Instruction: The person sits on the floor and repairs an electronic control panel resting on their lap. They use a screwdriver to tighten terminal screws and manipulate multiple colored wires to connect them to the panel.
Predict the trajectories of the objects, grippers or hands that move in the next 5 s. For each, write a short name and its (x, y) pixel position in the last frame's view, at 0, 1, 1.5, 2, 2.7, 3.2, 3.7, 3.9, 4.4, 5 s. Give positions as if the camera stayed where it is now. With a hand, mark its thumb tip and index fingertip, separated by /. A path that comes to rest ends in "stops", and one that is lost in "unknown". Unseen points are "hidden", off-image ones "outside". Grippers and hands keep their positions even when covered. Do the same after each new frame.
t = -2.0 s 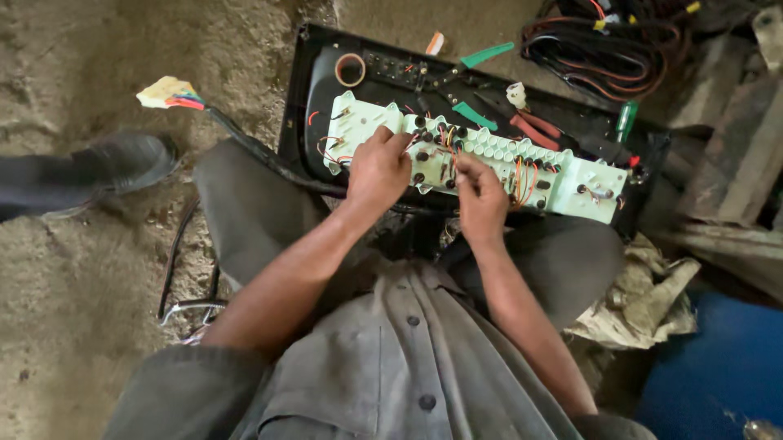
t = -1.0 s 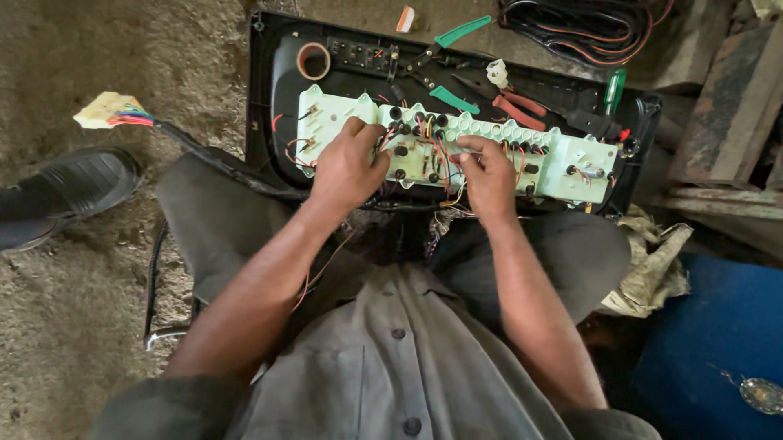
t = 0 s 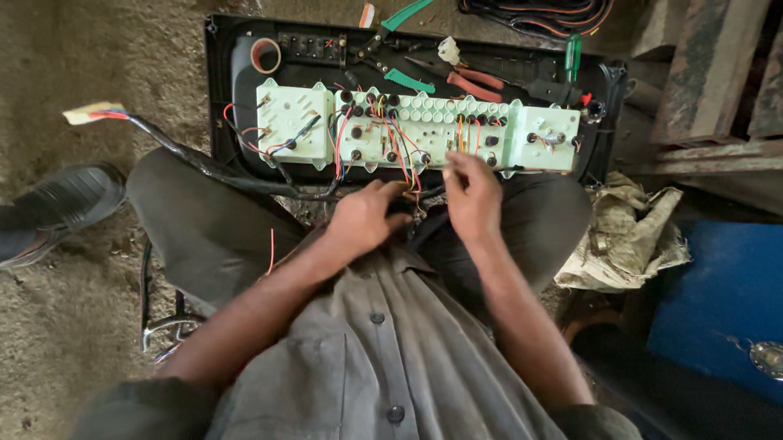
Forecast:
black-taped wiring harness with colored wires: (321, 196) (315, 200) (316, 199) (320, 196) (346, 197) (338, 199) (339, 200) (335, 197) (343, 200) (350, 200)
left hand: (406, 218)/(404, 183) (403, 217)/(399, 191) (399, 212)/(396, 198) (398, 217)/(396, 196) (385, 105)/(397, 117) (383, 110)/(400, 109) (381, 108)/(387, 112) (382, 112)/(396, 99) (392, 88)/(377, 86) (380, 117)/(384, 113)
right hand: (444, 173)/(443, 158) (429, 168)/(429, 150) (421, 166)/(424, 149) (430, 101)/(430, 108) (442, 101)/(438, 106) (439, 108)/(434, 106) (408, 112)/(402, 97) (414, 107)/(399, 93) (400, 110)/(398, 99) (396, 92)/(396, 93)

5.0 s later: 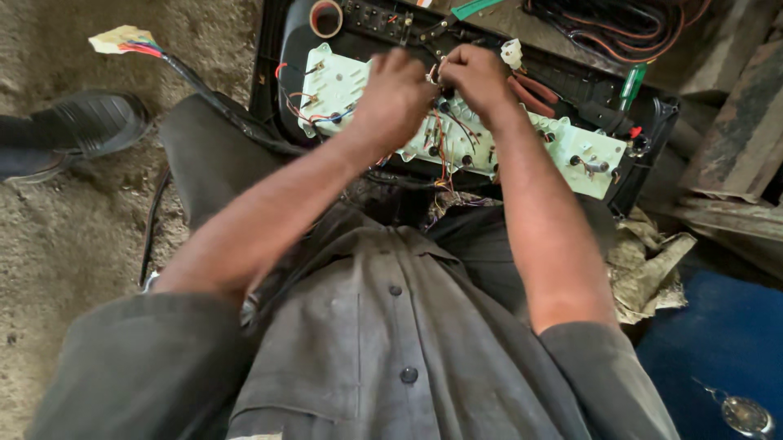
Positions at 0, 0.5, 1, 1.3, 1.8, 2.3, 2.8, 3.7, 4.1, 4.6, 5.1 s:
black-taped wiring harness with colored wires: (373, 177) (376, 174) (367, 172) (365, 173) (374, 175) (331, 159) (381, 176) (379, 173) (367, 173) (386, 177) (375, 173)
left hand: (424, 99)/(429, 95) (420, 96)/(414, 94) (411, 87)/(402, 81) (421, 103)/(409, 78) (419, 99)/(409, 88) (450, 111)/(448, 95) (444, 100)/(449, 90) (436, 124)/(439, 117) (427, 92)/(427, 86) (459, 101)/(456, 92) (441, 101)/(440, 87)
right hand: (443, 74)/(442, 74) (439, 72)/(439, 70) (437, 72)/(436, 71) (437, 66)/(437, 64) (464, 138)/(473, 120) (473, 89)/(475, 85) (471, 101)/(478, 90) (481, 96)/(489, 86) (483, 98)/(483, 93) (487, 96)/(485, 79) (449, 111)/(452, 95)

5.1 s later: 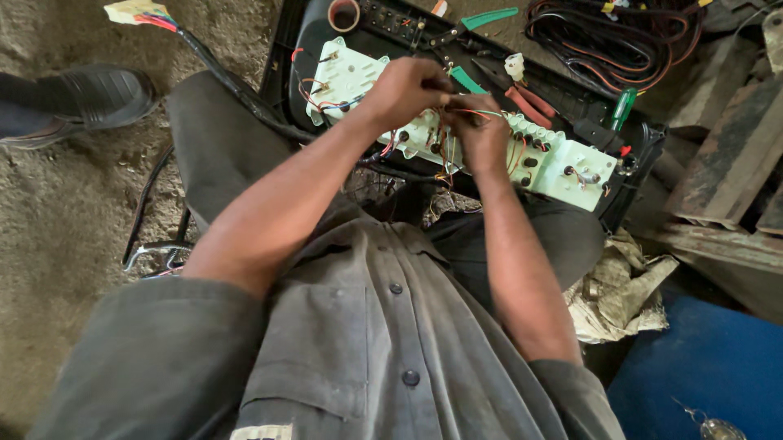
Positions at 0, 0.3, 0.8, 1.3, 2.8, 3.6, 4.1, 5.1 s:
black-taped wiring harness with colored wires: (373, 166) (371, 166) (337, 151) (330, 147) (380, 167) (369, 164) (317, 143) (344, 160)
left hand: (445, 100)/(445, 87) (436, 106)/(438, 96) (430, 141)/(436, 133) (434, 85)/(429, 81) (440, 76)/(440, 66) (438, 77)/(426, 70) (400, 110)/(403, 102) (418, 186)/(418, 180)
right hand: (451, 113)/(455, 97) (473, 89)/(471, 91) (453, 134)/(451, 131) (452, 106)/(458, 98) (452, 88)/(454, 82) (442, 77)/(451, 72) (429, 105)/(441, 77) (456, 186)/(446, 181)

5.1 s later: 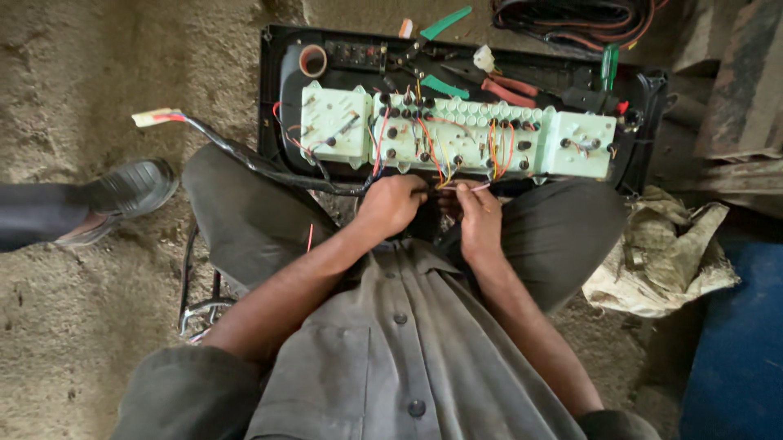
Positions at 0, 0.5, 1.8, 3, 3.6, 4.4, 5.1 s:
long screwdriver with green handle and yellow shaft: (608, 70) (608, 70) (608, 70) (624, 141) (549, 60) (296, 266) (312, 248)
black-taped wiring harness with colored wires: (349, 189) (347, 186) (298, 174) (332, 177) (391, 196) (356, 183) (362, 188)
left hand: (424, 196)/(424, 190) (419, 200)/(420, 186) (351, 233)/(342, 215) (363, 215)/(355, 201) (401, 152)/(397, 107) (364, 229)/(366, 221) (364, 212)/(364, 201)
right hand: (462, 186)/(452, 184) (453, 186)/(447, 183) (479, 280)/(477, 276) (605, 190)/(614, 187) (564, 159)/(566, 148) (425, 207)/(419, 199) (432, 183)/(427, 171)

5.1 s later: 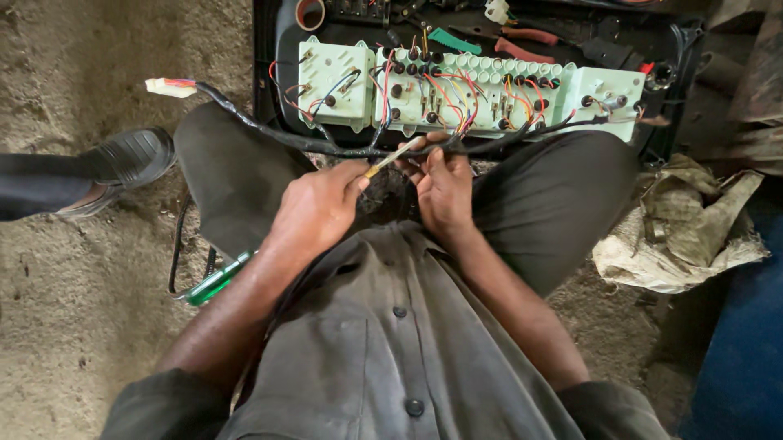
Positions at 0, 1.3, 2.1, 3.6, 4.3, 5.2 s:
long screwdriver with green handle and yellow shaft: (306, 214) (318, 195) outside (483, 71) (560, 44) (541, 234)
black-taped wiring harness with colored wires: (361, 153) (327, 152) (384, 157) (384, 157) (329, 144) (369, 156)
left hand: (363, 178)/(363, 167) (403, 160)/(404, 156) outside (226, 276)/(410, 50) (432, 169)/(419, 166) (439, 174)/(429, 149)
right hand: (436, 149)/(432, 136) (446, 152)/(421, 155) (379, 180)/(378, 175) (463, 151)/(437, 129) (546, 104)/(544, 76) (543, 239)/(547, 224)

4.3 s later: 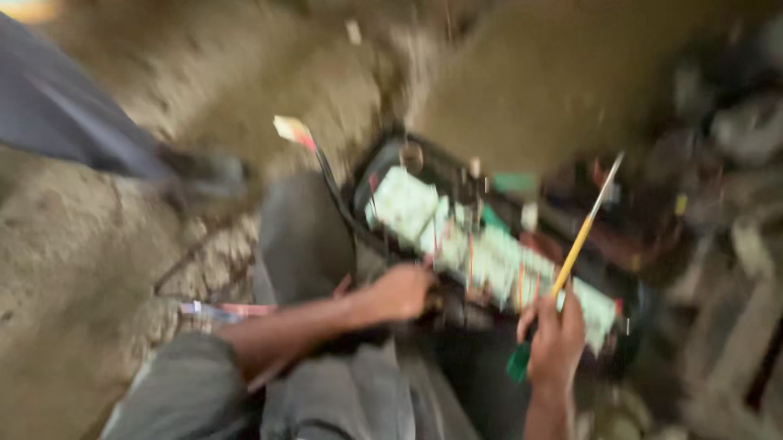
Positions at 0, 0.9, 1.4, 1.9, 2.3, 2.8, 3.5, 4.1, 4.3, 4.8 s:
long screwdriver with green handle and yellow shaft: (568, 265) (509, 404) (530, 407) (535, 393) (545, 393) (540, 389) (541, 384) (533, 384) (528, 379) (541, 386)
black-taped wiring harness with colored wires: (373, 244) (397, 268) (393, 265) (395, 269) stops
left hand: (441, 304)/(430, 296) (442, 310)/(442, 286) (456, 331)/(447, 305) (470, 330)/(452, 299) (468, 325)/(455, 301) (462, 320)/(447, 303) (464, 318)/(448, 303) (470, 311)/(445, 302) (471, 322)/(447, 308) (464, 324)/(452, 307)
right hand: (548, 301)/(552, 281) (511, 410)/(517, 398) (517, 398)/(523, 389) (515, 375)/(518, 362) (515, 369)/(519, 359) (513, 367)/(514, 360) (510, 359)/(511, 352) (508, 359)/(507, 350) (505, 346)/(507, 344) (506, 353)/(509, 349)

